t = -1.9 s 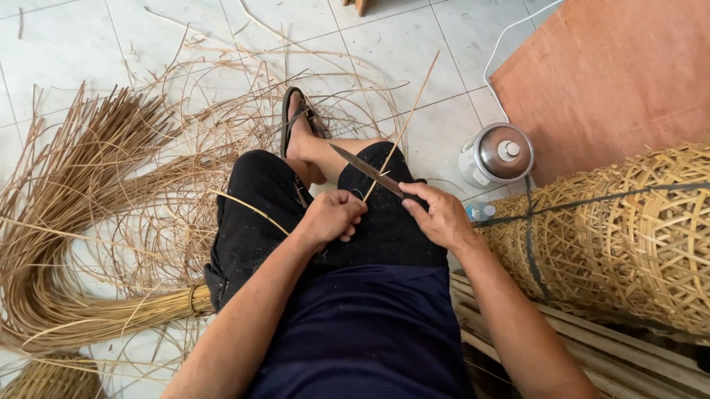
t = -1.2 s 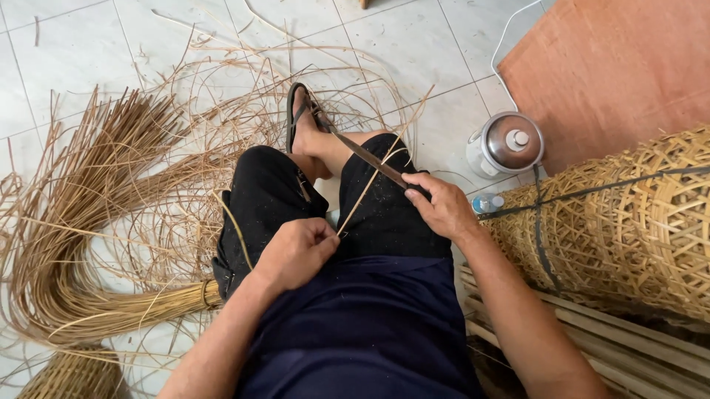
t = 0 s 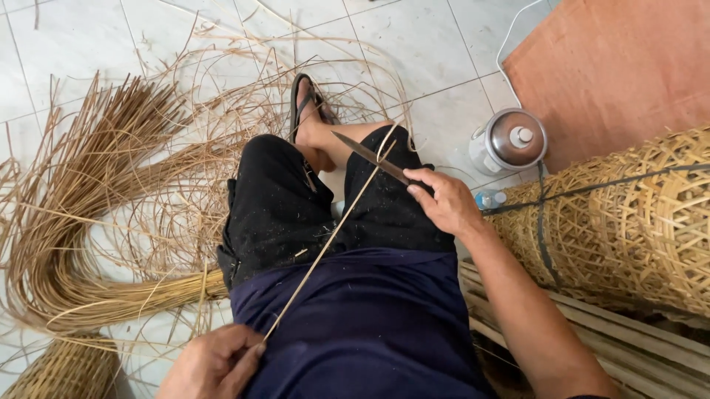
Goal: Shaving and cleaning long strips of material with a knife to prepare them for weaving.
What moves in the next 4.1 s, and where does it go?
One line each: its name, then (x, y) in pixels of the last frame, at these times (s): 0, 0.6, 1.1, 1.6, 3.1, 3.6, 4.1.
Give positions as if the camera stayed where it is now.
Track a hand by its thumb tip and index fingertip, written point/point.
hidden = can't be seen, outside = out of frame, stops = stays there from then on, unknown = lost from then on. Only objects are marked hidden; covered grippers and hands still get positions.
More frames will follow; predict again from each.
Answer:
knife with black handle: (393, 172) (395, 240) (389, 272) stops
long thin rattan strip: (268, 335) (211, 286) (356, 250) (358, 198) outside hidden outside
left hand: (255, 355)/(258, 358) (202, 307)/(200, 305) (331, 269)/(328, 255) (212, 236)/(210, 230) outside unknown
right hand: (413, 192)/(407, 174) (420, 267)/(415, 237) (393, 242)/(381, 224) (560, 178)/(557, 168) outside (412, 29)/outside (363, 129)/outside

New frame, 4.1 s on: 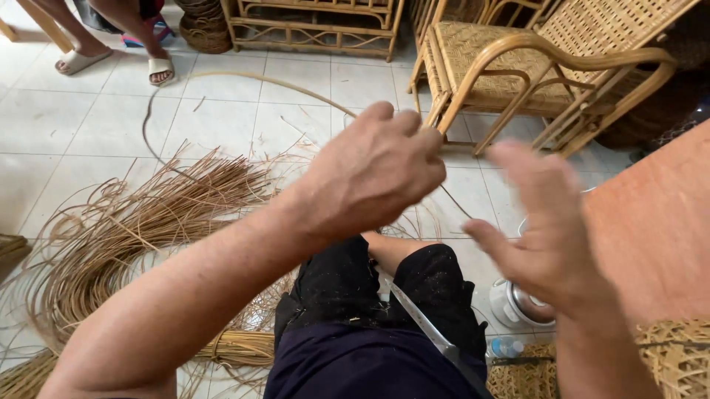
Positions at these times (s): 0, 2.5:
left hand: (416, 166)/(407, 163) (275, 241)/(300, 195)
right hand: (480, 223)/(503, 161) (492, 182)/(435, 181)

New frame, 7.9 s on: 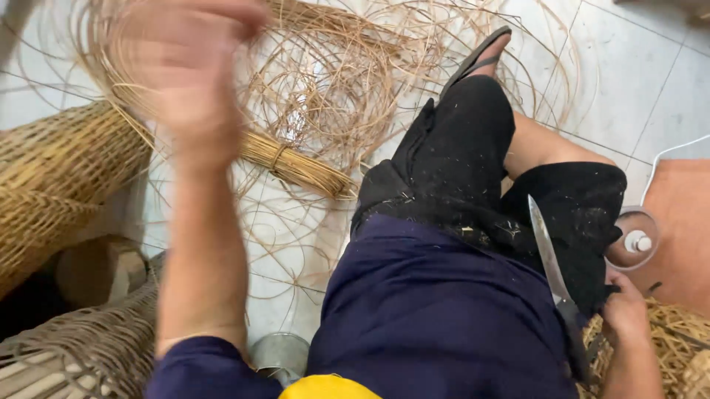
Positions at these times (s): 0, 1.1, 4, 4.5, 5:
tied bundle of rattan strips: (117, 39) (73, 51) (113, 284) stops
left hand: (273, 67)/(270, 75) (240, 163)/(263, 170) (279, 242)/(270, 168) (324, 165)/(326, 170) (126, 84)/(147, 60)
right hand: (604, 288)/(598, 273) (382, 216)/(375, 180) unknown

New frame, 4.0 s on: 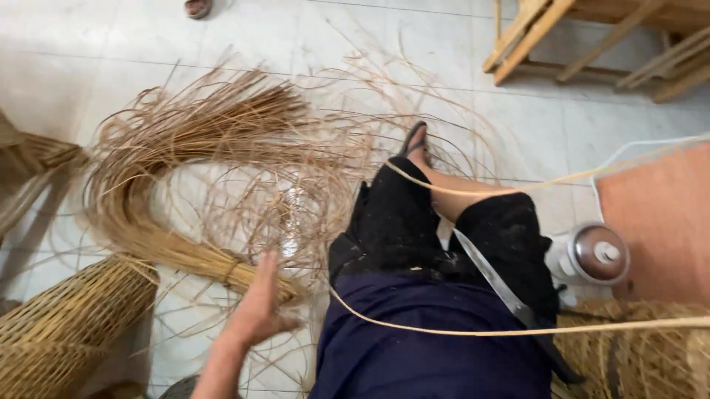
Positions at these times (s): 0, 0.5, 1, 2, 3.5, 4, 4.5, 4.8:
long thin rattan strip: hidden hidden (462, 186) (371, 269) (373, 249) (421, 108) (465, 211) (485, 266)
left hand: (292, 325)/(275, 256) (322, 238)/(324, 243) (153, 211)/(169, 191) (252, 200)/(291, 161) (338, 283)/(348, 277) unknown

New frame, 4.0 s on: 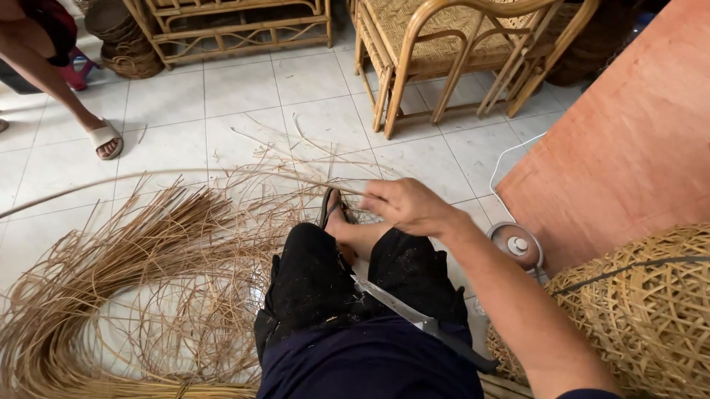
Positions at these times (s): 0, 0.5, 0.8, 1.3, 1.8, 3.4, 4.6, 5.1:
long thin rattan strip: (255, 171) (330, 239) (343, 278) (255, 275) (264, 238) (271, 204) (292, 276) (263, 270)
right hand: (365, 201)/(368, 209) (374, 234)/(376, 241) (355, 281)/(354, 279) (446, 125)/(451, 124) (270, 335)/(255, 341) (360, 128)/(352, 141) (285, 159)/(273, 164) (279, 272)/(271, 268)

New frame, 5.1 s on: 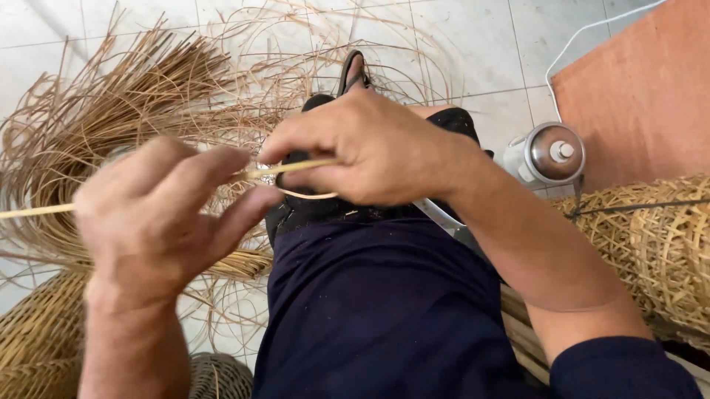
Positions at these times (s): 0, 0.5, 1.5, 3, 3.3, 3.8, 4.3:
long thin rattan strip: (272, 171) (323, 171) (389, 150) (287, 100) (274, 152) (389, 208) (339, 200)
left hand: (264, 171)/(233, 145) (118, 266)/(104, 238) (353, 196)/(341, 196) outside (381, 196)/(395, 165) (388, 222)/(385, 216) (397, 197)/(409, 185)
right hand: (294, 176)/(283, 170) (394, 35)/(383, 40) (447, 38)/(416, 43) (387, 94)/(384, 99) (396, 170)/(388, 174) (458, 203)/(454, 204) (471, 272)/(473, 240)

